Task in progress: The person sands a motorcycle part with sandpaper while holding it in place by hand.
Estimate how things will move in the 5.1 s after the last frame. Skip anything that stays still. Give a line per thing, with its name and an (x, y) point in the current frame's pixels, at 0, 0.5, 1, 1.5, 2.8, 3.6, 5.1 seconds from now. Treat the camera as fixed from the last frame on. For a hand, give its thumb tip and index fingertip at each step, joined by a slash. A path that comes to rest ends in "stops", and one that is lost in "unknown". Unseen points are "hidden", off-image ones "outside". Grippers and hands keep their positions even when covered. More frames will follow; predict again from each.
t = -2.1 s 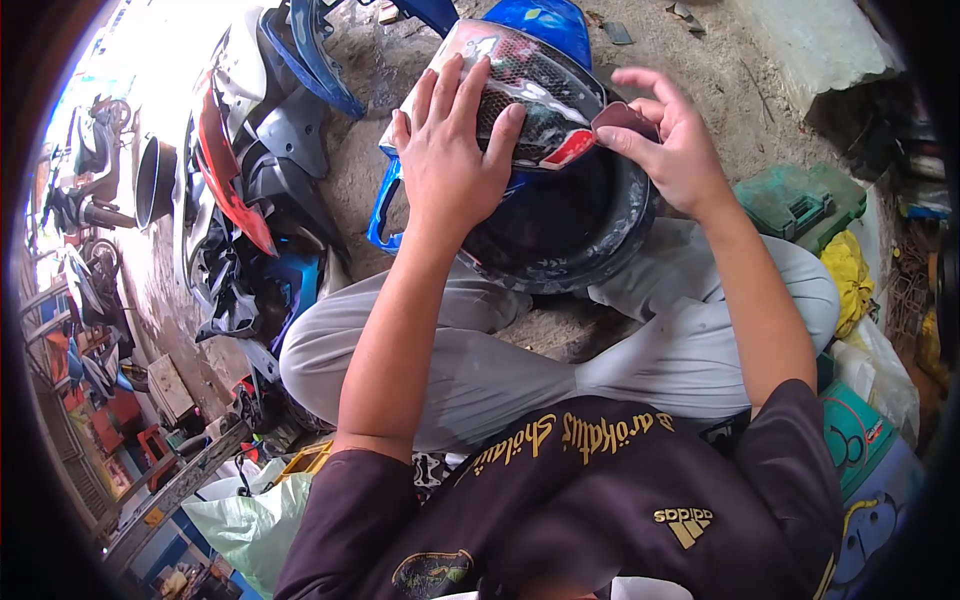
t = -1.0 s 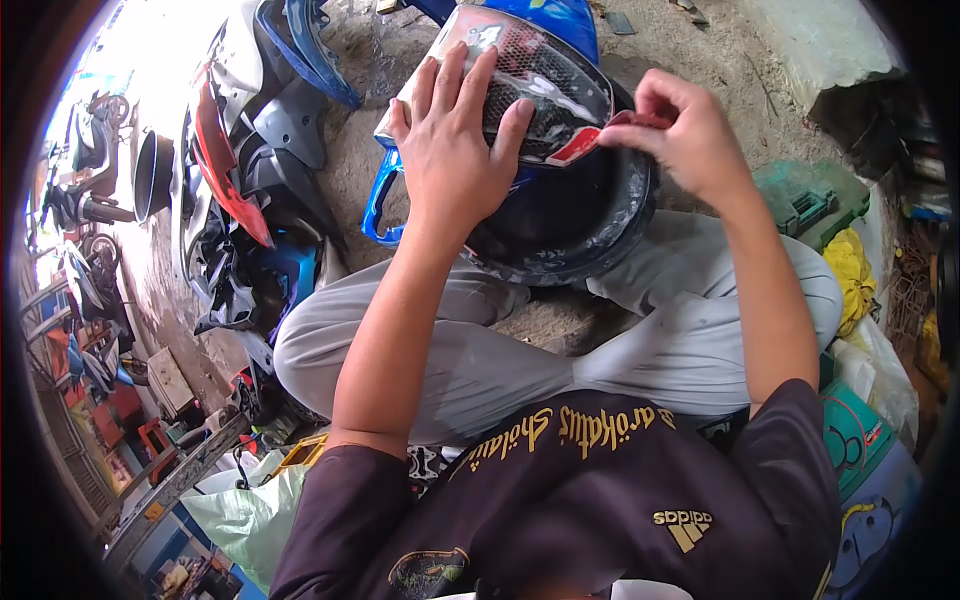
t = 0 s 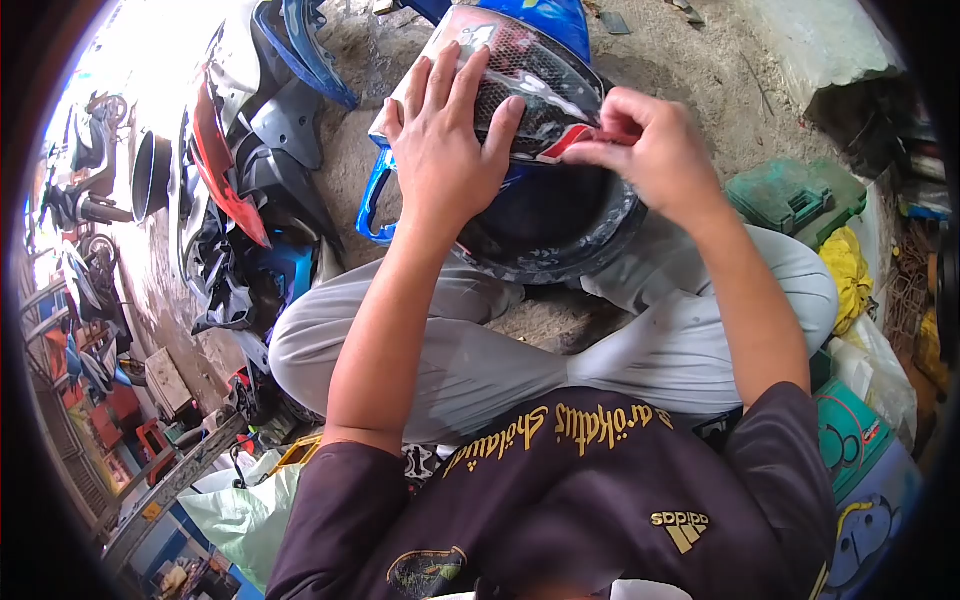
reddish-brown piece of sandpaper: (603, 136) (592, 136) (587, 134) (587, 132) (600, 141) (593, 146) (605, 114)
right hand: (572, 153)/(631, 142) (565, 151)/(619, 143) (562, 149)/(615, 138) (562, 153)/(613, 137) (593, 136)/(608, 127) (607, 139)/(598, 131) (582, 131)/(602, 86)

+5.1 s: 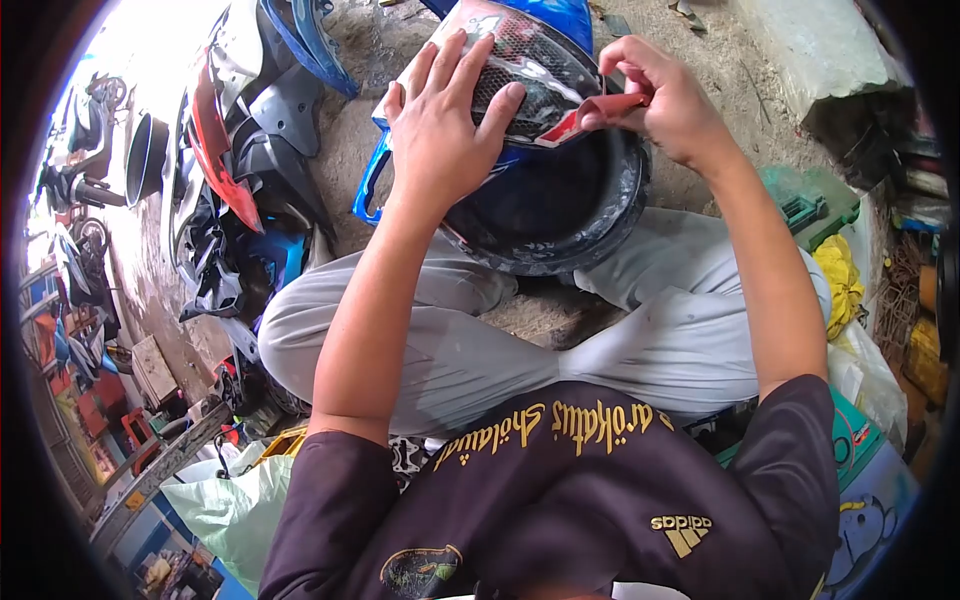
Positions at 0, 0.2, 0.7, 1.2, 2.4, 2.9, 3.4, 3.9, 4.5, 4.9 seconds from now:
reddish-brown piece of sandpaper: (609, 106) (608, 91) (609, 89) (598, 100) (613, 90) (607, 91) (604, 105) (614, 88) (618, 92) (609, 104)
right hand: (586, 122)/(608, 80) (588, 106)/(601, 58) (586, 112)/(598, 53) (578, 118)/(582, 54) (579, 123)/(575, 36) (577, 120)/(580, 27) (573, 129)/(575, 33) (582, 120)/(589, 29) (582, 124)/(592, 32) (570, 139)/(573, 34)

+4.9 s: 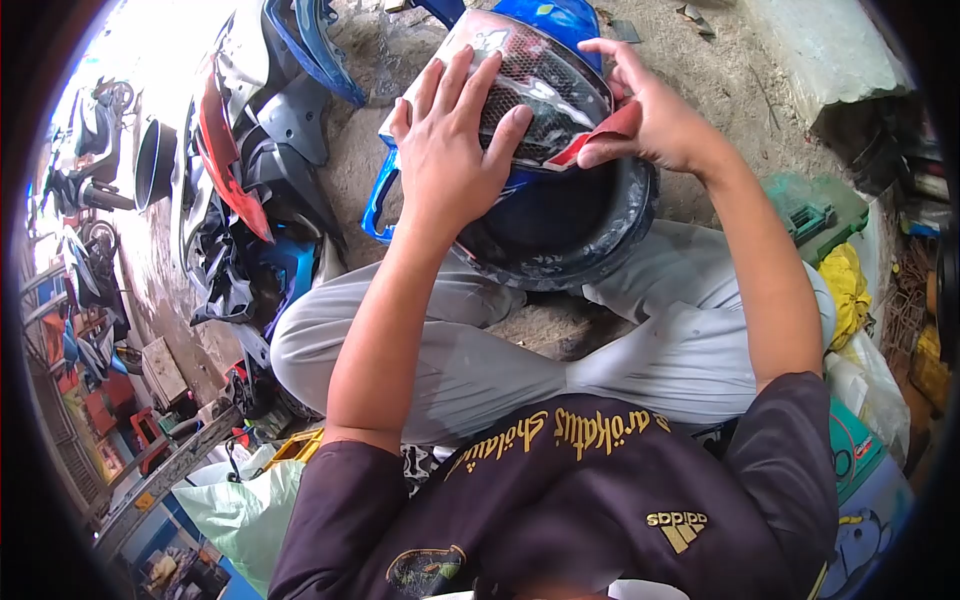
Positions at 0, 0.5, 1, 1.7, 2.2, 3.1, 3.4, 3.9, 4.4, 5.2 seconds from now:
reddish-brown piece of sandpaper: (617, 123) (622, 106) (618, 118) (625, 107) (601, 123) (611, 119) (624, 114) (617, 112) (623, 94) (601, 118)
right hand: (577, 160)/(580, 49) (588, 141)/(597, 31) (582, 162)/(588, 42) (595, 139)/(612, 27) (569, 166)/(579, 43) (582, 156)/(600, 37) (586, 151)/(617, 40) (582, 152)/(601, 45) (642, 99)/(645, 63) (593, 153)/(583, 128)

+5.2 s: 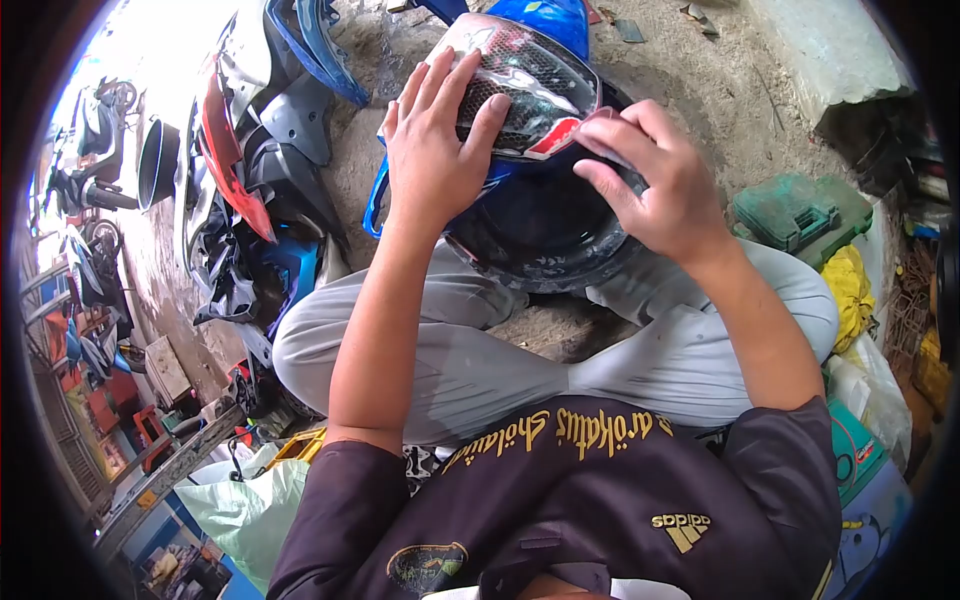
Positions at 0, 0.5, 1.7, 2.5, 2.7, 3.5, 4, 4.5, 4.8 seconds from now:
reddish-brown piece of sandpaper: (603, 120) (602, 135) (635, 109) (593, 104) (583, 97) (590, 130) (591, 132) (588, 133) (594, 129)
right hand: (594, 156)/(585, 130) (599, 156)/(582, 141) (637, 101)/(636, 105) (616, 133)/(597, 109) (609, 134)/(585, 109) (607, 179)/(575, 172) (606, 180)/(563, 173) (609, 181)/(565, 172) (613, 173)/(570, 158)

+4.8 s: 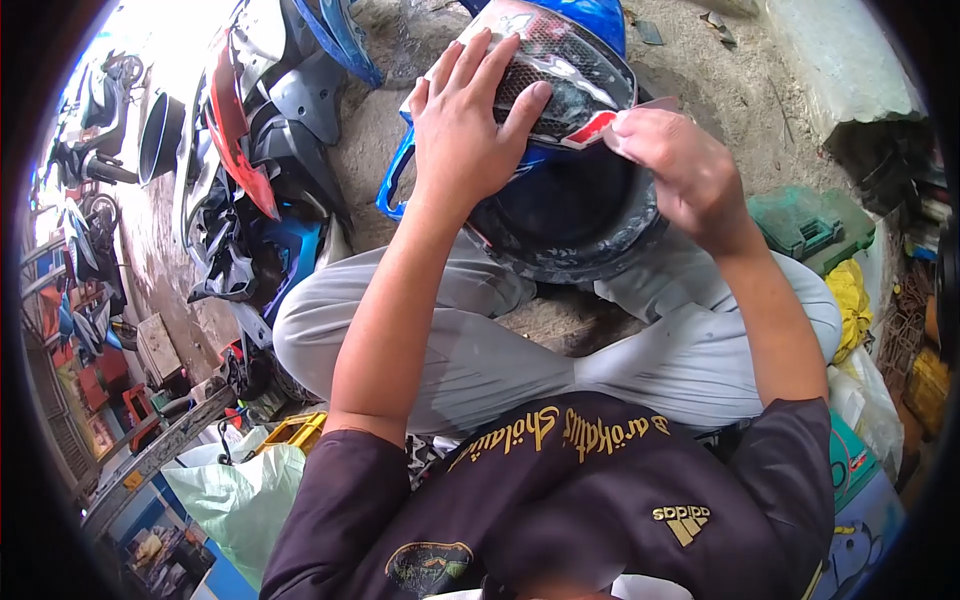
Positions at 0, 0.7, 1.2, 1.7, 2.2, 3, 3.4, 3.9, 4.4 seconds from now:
reddish-brown piece of sandpaper: (630, 120) (631, 122) (608, 140) (607, 141) (604, 140) (587, 152) (588, 171) (571, 169) (596, 156)
right hand: (644, 165)/(606, 146) (636, 165)/(603, 153) (607, 187)/(578, 171) (613, 187)/(576, 169) (612, 177)/(583, 157) (596, 184)/(582, 164) (602, 188)/(594, 167) (589, 183)/(574, 164) (615, 166)/(599, 145)

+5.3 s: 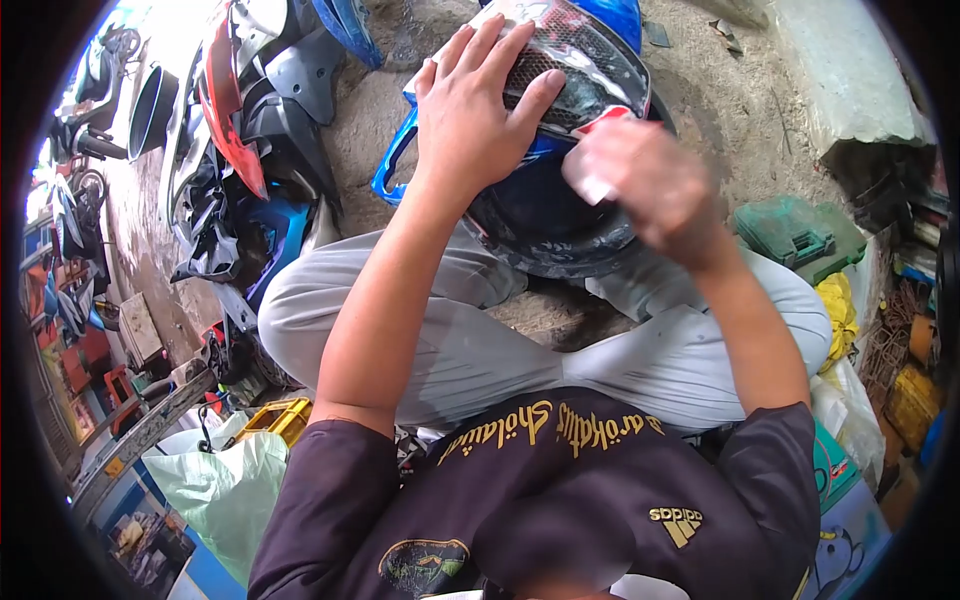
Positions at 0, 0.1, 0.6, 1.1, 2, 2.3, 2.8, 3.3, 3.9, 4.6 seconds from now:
reddish-brown piece of sandpaper: (588, 171) (586, 175) (584, 175) (610, 139) (617, 176) (615, 184) (608, 187) (591, 199) (624, 172) (588, 201)
right hand: (611, 177)/(597, 160) (614, 177)/(597, 160) (619, 172)/(592, 155) (630, 154)/(627, 132) (611, 193)/(620, 142) (614, 187)/(615, 139) (630, 173)/(614, 146) (617, 183)/(599, 159) (639, 159)/(628, 135) (600, 190)/(590, 159)

